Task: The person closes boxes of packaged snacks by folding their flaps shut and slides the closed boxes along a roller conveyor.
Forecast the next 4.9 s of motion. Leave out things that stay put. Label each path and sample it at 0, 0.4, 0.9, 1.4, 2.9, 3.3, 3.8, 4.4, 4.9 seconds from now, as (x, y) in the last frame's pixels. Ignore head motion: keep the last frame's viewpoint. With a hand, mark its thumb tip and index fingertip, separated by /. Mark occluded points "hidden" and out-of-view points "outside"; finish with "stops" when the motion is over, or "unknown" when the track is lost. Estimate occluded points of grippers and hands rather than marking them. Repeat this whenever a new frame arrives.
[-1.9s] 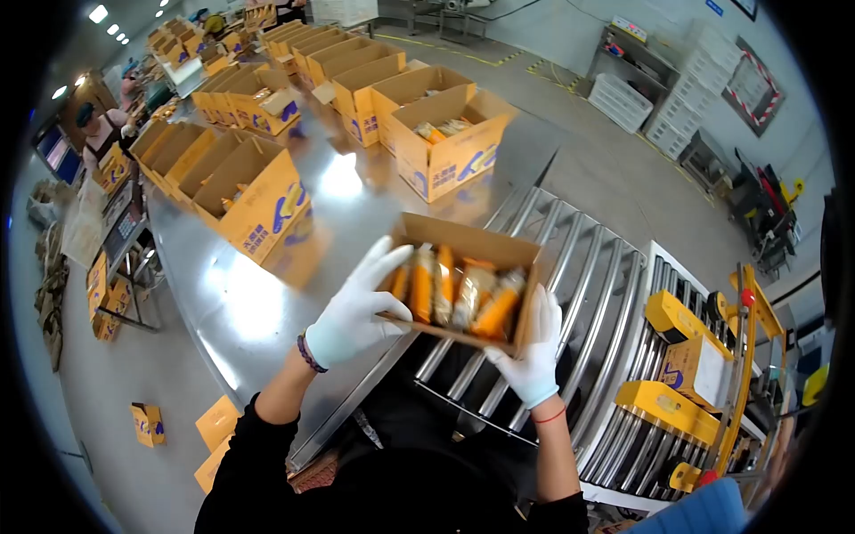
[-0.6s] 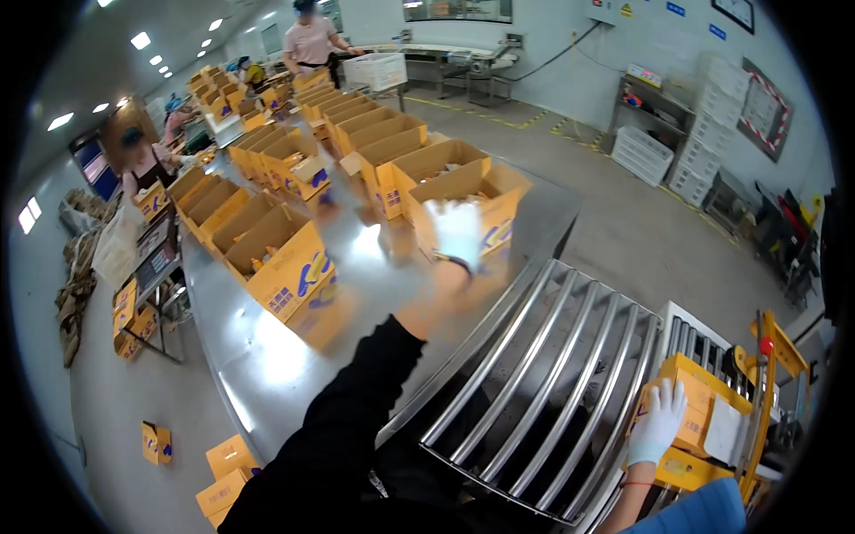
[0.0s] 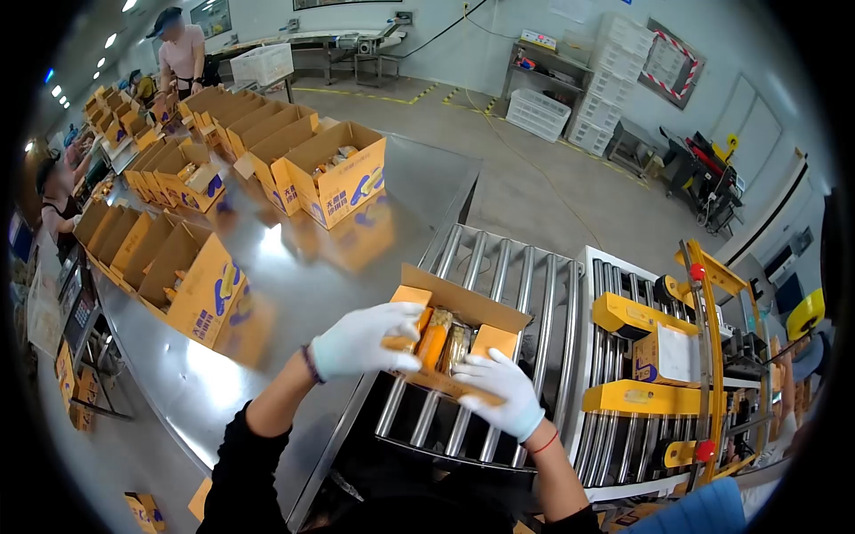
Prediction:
yellow cardboard snack box: (454, 340) (447, 345) (606, 335) (639, 353) hidden hidden hidden hidden hidden
yellow cardboard snack box: (194, 283) (194, 283) (194, 283) (223, 303) (608, 331) (656, 352) (656, 352) hidden hidden
yellow cardboard snack box: (337, 174) (337, 174) (337, 174) (337, 174) (337, 174) (396, 217) (449, 324) (541, 332) (572, 325)
yellow cardboard snack box: (156, 258) (156, 258) (156, 258) (156, 258) (156, 258) (156, 258) (156, 258) (156, 258) (216, 295)
left hand: (413, 367)/(413, 343) (425, 313)/(415, 292) (554, 348)/(547, 331) (245, 320)/(233, 319) (498, 289)/(487, 271) (377, 254)/(374, 254) (429, 326)/(418, 306) (508, 307)/(495, 286) (227, 314)/(220, 299)
right hand: (460, 402)/(459, 373) (471, 381)/(500, 329) (563, 341)/(585, 308) (564, 360)/(577, 338) (553, 355)/(588, 313) (546, 360)/(561, 326) (475, 357)/(485, 326) (526, 373)/(552, 322) (564, 346)/(577, 304)

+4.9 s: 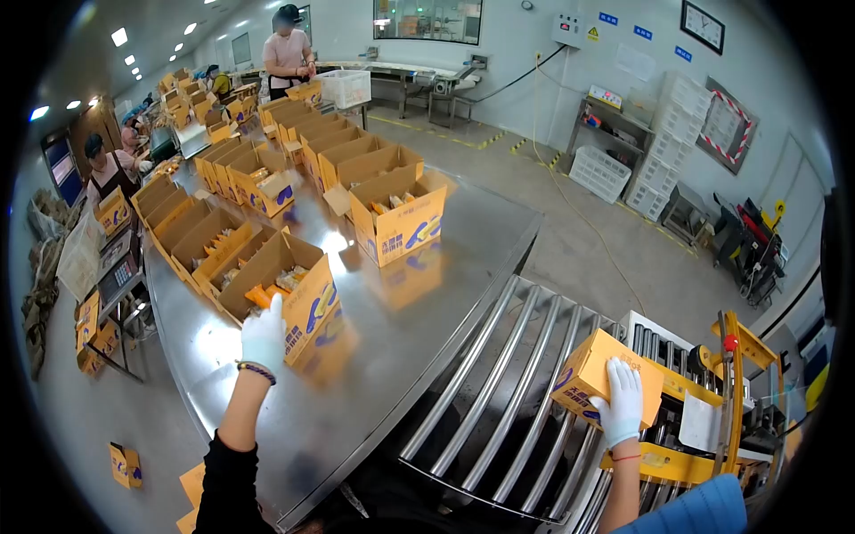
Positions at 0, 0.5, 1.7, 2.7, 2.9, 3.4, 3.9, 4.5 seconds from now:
yellow cardboard snack box: (608, 380) (641, 406) hidden hidden hidden hidden hidden hidden
yellow cardboard snack box: (283, 296) (429, 357) (635, 390) (688, 422) hidden hidden hidden hidden
yellow cardboard snack box: (398, 214) (398, 214) (398, 214) (529, 378) (543, 381) (641, 395) (669, 425) (669, 425)
yellow cardboard snack box: (238, 267) (238, 267) (238, 267) (238, 267) (238, 267) (238, 267) (331, 321) (514, 388)
left hand: (283, 316)/(278, 301) (386, 329)/(385, 305) (549, 364)/(538, 343) (494, 373)/(480, 365) (500, 342)/(492, 321) (579, 401)/(576, 394) (322, 332)/(316, 336) (462, 381)/(458, 362)
right hand: (595, 403)/(614, 364) (630, 440)/(649, 406) (592, 397)/(630, 369) (513, 419)/(524, 384) (533, 399)/(579, 356) (572, 402)/(612, 367) (574, 417)/(589, 391) (522, 393)/(527, 363)

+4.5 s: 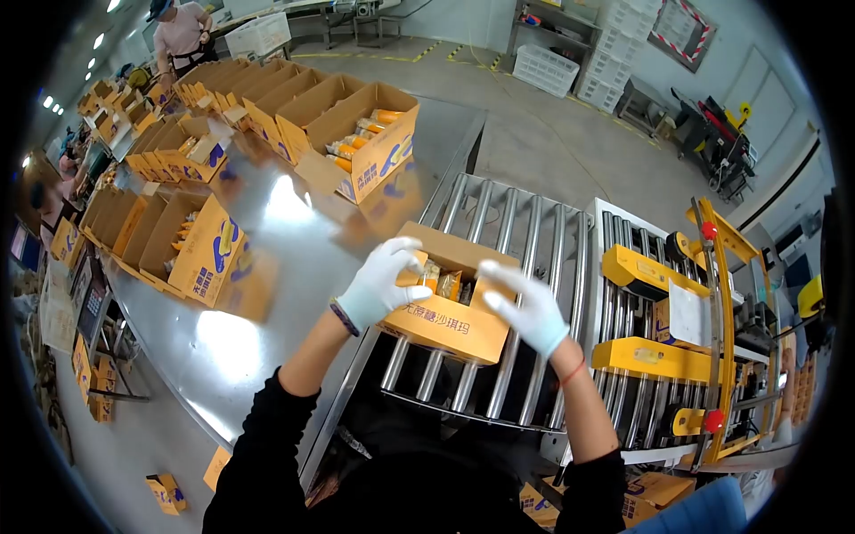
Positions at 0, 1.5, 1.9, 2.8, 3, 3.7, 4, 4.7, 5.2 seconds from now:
yellow cardboard snack box: (448, 294) (667, 309) (667, 309) hidden hidden hidden hidden hidden hidden
yellow cardboard snack box: (363, 140) (430, 239) (452, 276) (619, 290) (643, 300) (692, 352) hidden hidden hidden
yellow cardboard snack box: (317, 115) (317, 115) (317, 115) (317, 115) (317, 115) (448, 264) (432, 270) (431, 277) (421, 278)
left hand: (422, 295)/(413, 275) (343, 250)/(355, 245) (402, 297)/(406, 260) (538, 308)/(535, 287) (396, 229)/(390, 206) (385, 253)/(410, 235) (391, 253)/(400, 240) (446, 254)/(433, 246) (417, 236)/(416, 221)
right hand: (487, 298)/(486, 263) (496, 321)/(535, 268) (474, 333)/(469, 311) (563, 297)/(591, 255) (596, 303)/(598, 281) (497, 339)/(534, 289) (473, 347)/(476, 312) (452, 274)/(463, 267) (455, 273)/(470, 266)

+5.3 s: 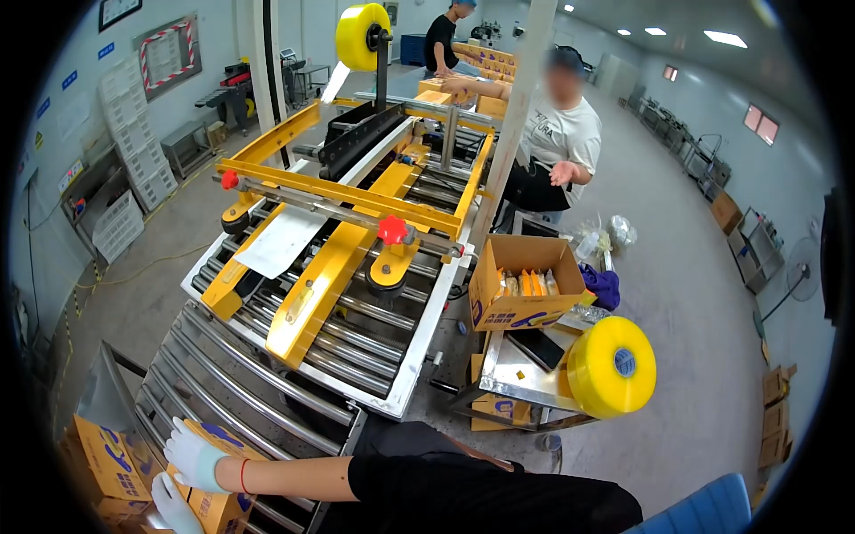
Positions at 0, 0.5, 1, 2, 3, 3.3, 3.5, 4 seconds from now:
yellow cardboard snack box: (216, 478) (217, 480) (218, 480) (218, 480) (217, 480) (219, 483) (215, 483) (221, 323)
left hand: (162, 478)/(156, 473) (163, 479)/(158, 474) (162, 478)/(158, 474) (160, 479)/(157, 474) (163, 479)/(162, 477) (165, 492)/(157, 489) (186, 512)/(181, 490) (209, 381)/(202, 368)
right hand: (177, 476)/(178, 457) (177, 478)/(179, 460) (177, 478)/(179, 460) (178, 478)/(178, 460) (194, 492)/(180, 466) (227, 508)/(189, 480) (232, 501)/(188, 474) (233, 375)/(206, 336)

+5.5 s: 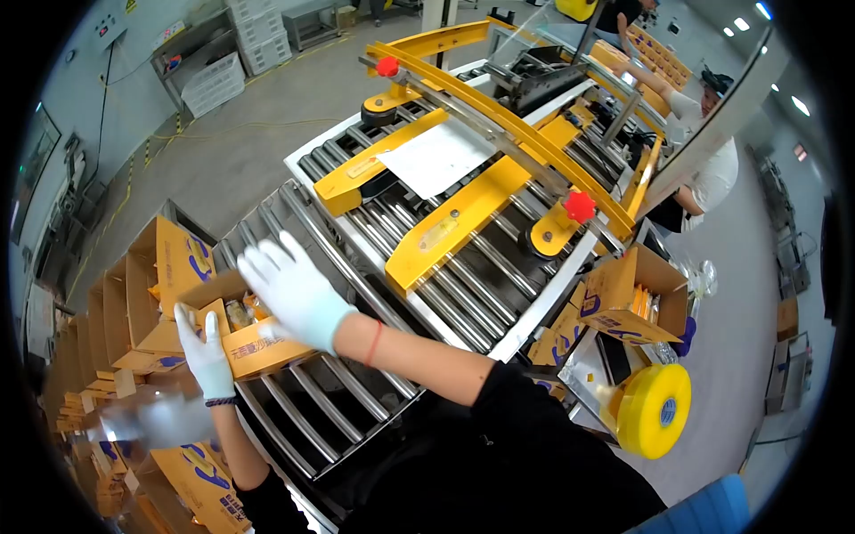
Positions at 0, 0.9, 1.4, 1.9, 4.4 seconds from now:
yellow cardboard snack box: (247, 324) (372, 208) hidden hidden hidden
yellow cardboard snack box: (171, 284) (192, 331) (241, 339) (360, 221) hidden
yellow cardboard snack box: (123, 310) (123, 310) (123, 310) (123, 310) (235, 408)
left hand: (204, 316)/(186, 308) (199, 376)/(198, 371) (209, 338)/(196, 326) (241, 289)/(225, 268) (180, 398)/(147, 384)
right hand: (271, 339)/(242, 280) (304, 320)/(296, 259) (263, 345)/(225, 302) (318, 292)/(301, 225) (472, 297)/(445, 260)

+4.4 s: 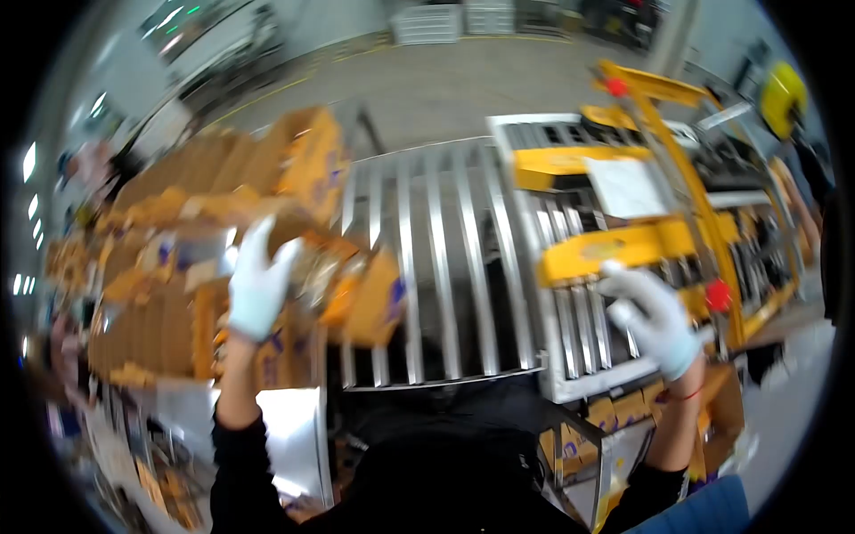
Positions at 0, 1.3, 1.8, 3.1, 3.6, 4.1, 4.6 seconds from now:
yellow cardboard snack box: (341, 287) (523, 198) (564, 206) hidden hidden hidden hidden
yellow cardboard snack box: (305, 163) (305, 163) (293, 183) (428, 210) (441, 218) (537, 203) (593, 200)
yellow cardboard snack box: hidden hidden hidden (267, 176) (267, 176) (267, 176) (353, 255)
left hand: (293, 248)/(266, 220) (437, 204)/(438, 194) (264, 177)/(263, 176) (385, 174)/(381, 172) (433, 245)/(433, 250) (235, 339)/(210, 326) (301, 295)/(288, 271)
right hand: (612, 313)/(607, 270) (454, 224)/(467, 181) (451, 276)/(445, 258) (485, 238)/(472, 186) (399, 207)/(424, 154) (531, 232)/(500, 190) (384, 310)/(374, 289)

